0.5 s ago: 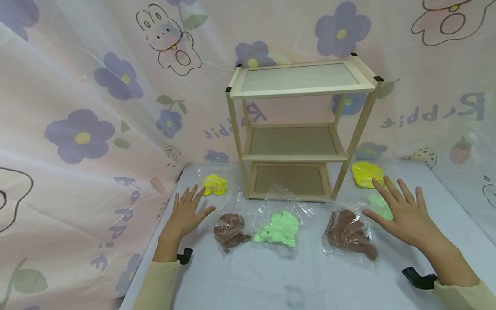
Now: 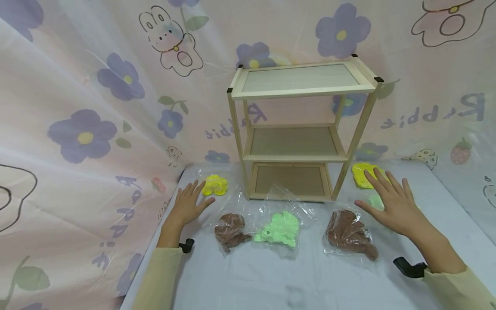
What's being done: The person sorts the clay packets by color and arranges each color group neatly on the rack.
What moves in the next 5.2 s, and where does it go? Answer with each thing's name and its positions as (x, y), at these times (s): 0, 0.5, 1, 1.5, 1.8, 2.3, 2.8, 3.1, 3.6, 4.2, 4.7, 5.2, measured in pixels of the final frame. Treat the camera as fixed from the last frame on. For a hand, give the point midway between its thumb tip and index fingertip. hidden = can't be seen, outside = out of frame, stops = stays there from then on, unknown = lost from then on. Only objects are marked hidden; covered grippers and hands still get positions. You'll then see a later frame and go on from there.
small curved yellow clay packet: (215, 185) (215, 185) (215, 185) (215, 185) (215, 185) (215, 186) (214, 186) (212, 187) (205, 181) (195, 162) (193, 147) (186, 129)
left hand: (210, 191) (209, 188) (207, 187) (208, 189) (208, 190) (206, 191) (204, 191) (201, 190) (193, 183) (182, 166) (178, 150) (170, 132)
right hand: (365, 188) (356, 173) (355, 161) (355, 155) stops

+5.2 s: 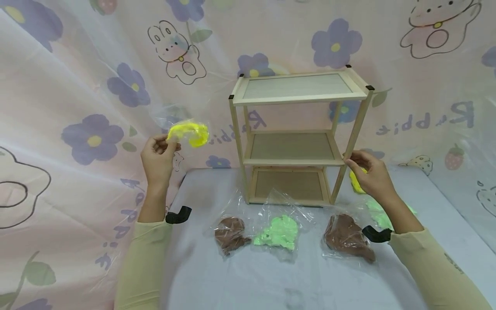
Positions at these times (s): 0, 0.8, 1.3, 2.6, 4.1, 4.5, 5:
small curved yellow clay packet: (190, 133) (197, 105) (212, 88) (254, 79) (266, 84) stops
left hand: (175, 136) (180, 106) (195, 90) (237, 78) (253, 86) (251, 88) (237, 93)

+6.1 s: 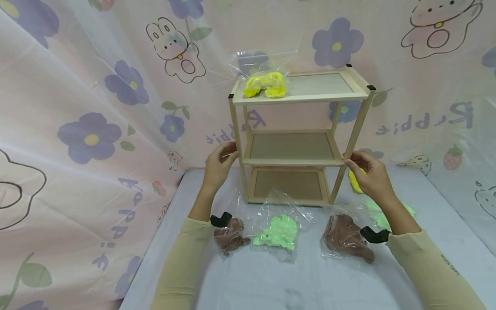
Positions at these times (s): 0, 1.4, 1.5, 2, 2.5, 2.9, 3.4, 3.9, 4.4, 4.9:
large yellow clay packet: (357, 181) (357, 181) (357, 181) (357, 181) (366, 179) (366, 179) (364, 179) (367, 180) (373, 172) (377, 163)
right hand: (350, 159) (379, 171) (381, 172) (390, 182) (386, 187) (386, 188) (385, 189) (389, 186) (395, 178) (399, 171)

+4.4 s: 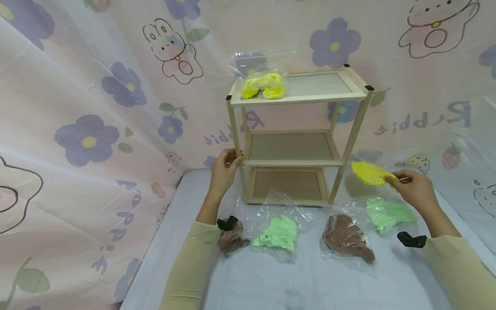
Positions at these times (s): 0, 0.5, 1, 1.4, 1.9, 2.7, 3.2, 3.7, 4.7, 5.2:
large yellow clay packet: (371, 173) (376, 163) (381, 150) (388, 134) (397, 111) (390, 82) (362, 73) (339, 67) (316, 79) (310, 82)
right hand: (394, 177) (397, 171) (403, 159) (413, 144) (423, 122) (422, 94) (391, 79) (366, 70) (340, 76) (334, 78)

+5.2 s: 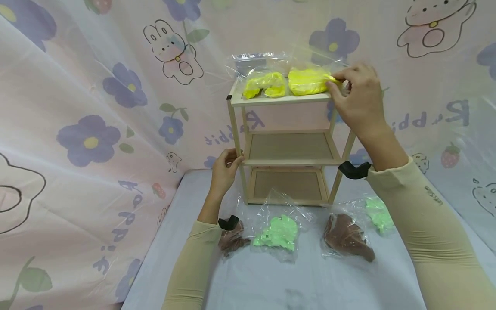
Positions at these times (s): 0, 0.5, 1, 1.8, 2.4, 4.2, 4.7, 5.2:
right hand: (334, 78) (343, 75) (367, 95) (380, 149) (395, 183) unknown

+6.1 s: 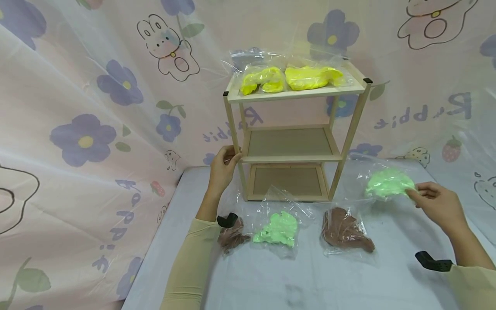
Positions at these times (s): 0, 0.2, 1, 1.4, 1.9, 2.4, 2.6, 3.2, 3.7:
light green clay packet: (389, 183) (391, 179) (391, 172) (386, 175) (351, 178) (332, 170) (328, 166) (307, 151) (292, 143)
right hand: (415, 191) (415, 190) (413, 187) (408, 193) (374, 194) (352, 190) (349, 186) (326, 169) (311, 157)

